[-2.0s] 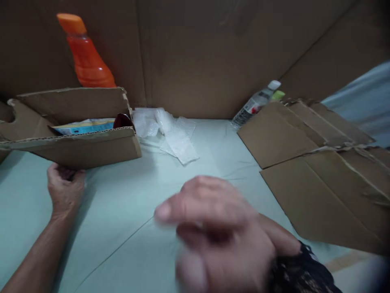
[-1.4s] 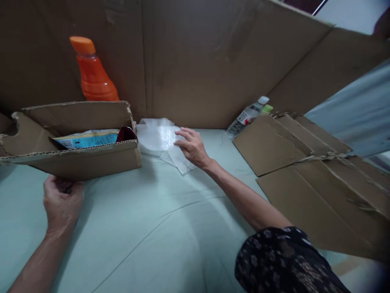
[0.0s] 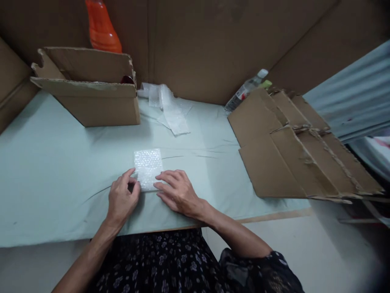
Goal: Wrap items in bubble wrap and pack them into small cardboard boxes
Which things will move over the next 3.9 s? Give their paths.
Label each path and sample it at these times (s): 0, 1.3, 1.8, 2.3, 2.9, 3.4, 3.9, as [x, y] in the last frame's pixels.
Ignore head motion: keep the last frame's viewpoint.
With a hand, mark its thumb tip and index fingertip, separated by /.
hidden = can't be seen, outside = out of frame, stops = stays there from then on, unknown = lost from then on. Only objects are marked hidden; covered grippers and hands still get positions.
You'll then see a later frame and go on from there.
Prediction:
piece of bubble wrap: [148, 168] [150, 186] [152, 192] [149, 188] [152, 145] [110, 87] [109, 95]
left hand: [137, 180]/[135, 169] [139, 191]/[141, 181] [143, 192]/[148, 173] [142, 191]/[145, 170] [79, 94]/[75, 71] [89, 109]/[88, 98] [89, 111]/[89, 97]
right hand: [158, 189]/[153, 182] [158, 188]/[155, 180] [160, 192]/[157, 186] [161, 192]/[156, 184] [160, 146]/[157, 144] [107, 72]/[105, 75] [112, 91]/[107, 91]

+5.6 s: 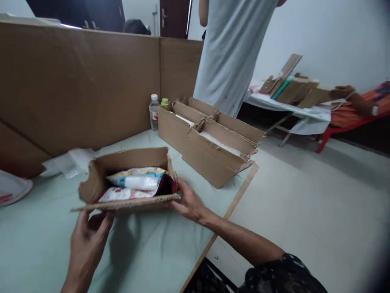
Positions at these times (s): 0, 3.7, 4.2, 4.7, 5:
small cardboard box with blue packet: [129, 183] [160, 136] stops

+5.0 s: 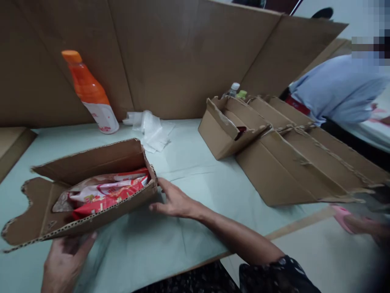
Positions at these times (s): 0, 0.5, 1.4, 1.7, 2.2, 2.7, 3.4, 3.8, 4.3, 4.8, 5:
small cardboard box with red packets: [90, 195] [92, 130] [95, 130] [95, 130] [95, 130] [95, 130] [95, 130] [95, 130] [95, 130] [95, 130] [99, 128]
piece of bubble wrap: [155, 134] [155, 134] [164, 191] [161, 197] [162, 196] [169, 206] [169, 205] [167, 214] stops
left hand: [92, 233]/[80, 224] [91, 159]/[82, 158] [147, 220]/[154, 203] [153, 217]/[152, 206] [153, 210]/[143, 190] [154, 227]/[165, 222] [156, 212]/[159, 201] [157, 226]/[163, 213] [161, 213]/[162, 195] [95, 144]/[85, 124] [90, 132]/[93, 131]
right hand: [149, 208]/[148, 179] [132, 152]/[132, 138] [173, 200]/[173, 183] [192, 215]/[191, 193] [172, 214]/[168, 213] [172, 236]/[171, 219] [175, 226]/[172, 216] [172, 222]/[164, 217] [170, 219]/[170, 211] [172, 211]/[168, 205] [173, 209]/[169, 204]

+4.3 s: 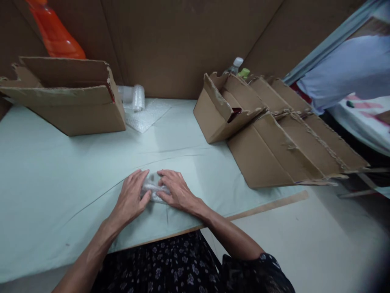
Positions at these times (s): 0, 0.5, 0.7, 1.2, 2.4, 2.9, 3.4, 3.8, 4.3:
small cardboard box with red packets: [72, 98] [72, 98] [78, 97] [61, 168] [46, 170] [82, 152] [190, 170] [261, 164] [261, 164]
piece of bubble wrap: [155, 190] [154, 187] [155, 187] [162, 153] [66, 172] [94, 152] [201, 179] [278, 166] [278, 166]
left hand: [148, 188]/[150, 172] [72, 113]/[57, 88] [66, 100]/[71, 100] [55, 210]/[71, 197] unknown
right hand: [158, 194]/[158, 187] [160, 187]/[156, 182] [161, 186]/[157, 182] [171, 154]/[174, 150] [100, 156]/[91, 153] [138, 175]/[137, 154] [218, 213]/[228, 196] [247, 223]/[263, 210] [237, 210]/[249, 195]

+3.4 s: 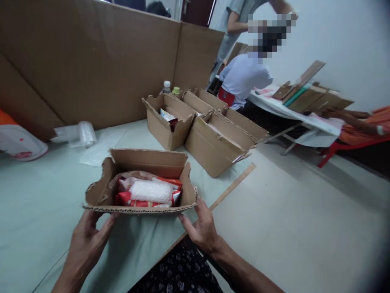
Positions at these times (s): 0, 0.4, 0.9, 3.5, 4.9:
small cardboard box with red packets: [143, 186] [198, 156] stops
piece of bubble wrap: [151, 191] [206, 156] stops
rolled bubble wrap: [87, 133] [87, 133] [87, 133] [87, 133] [108, 183]
left hand: [122, 207]/[117, 193] [172, 169]/[159, 161] [186, 180]/[177, 164] [117, 274]/[121, 253] [75, 186]/[76, 180]
right hand: [184, 213]/[185, 194] [213, 210]/[219, 193] [206, 202]/[209, 184] [80, 236]/[75, 224] [86, 167]/[87, 158]

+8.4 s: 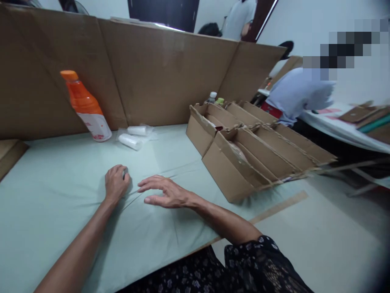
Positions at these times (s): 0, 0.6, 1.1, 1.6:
piece of bubble wrap: [238, 151] [238, 151] [238, 151] [236, 173]
left hand: [126, 174]/[128, 170] [145, 216]/[146, 204] [146, 221]/[144, 210] [229, 167]/[227, 162]

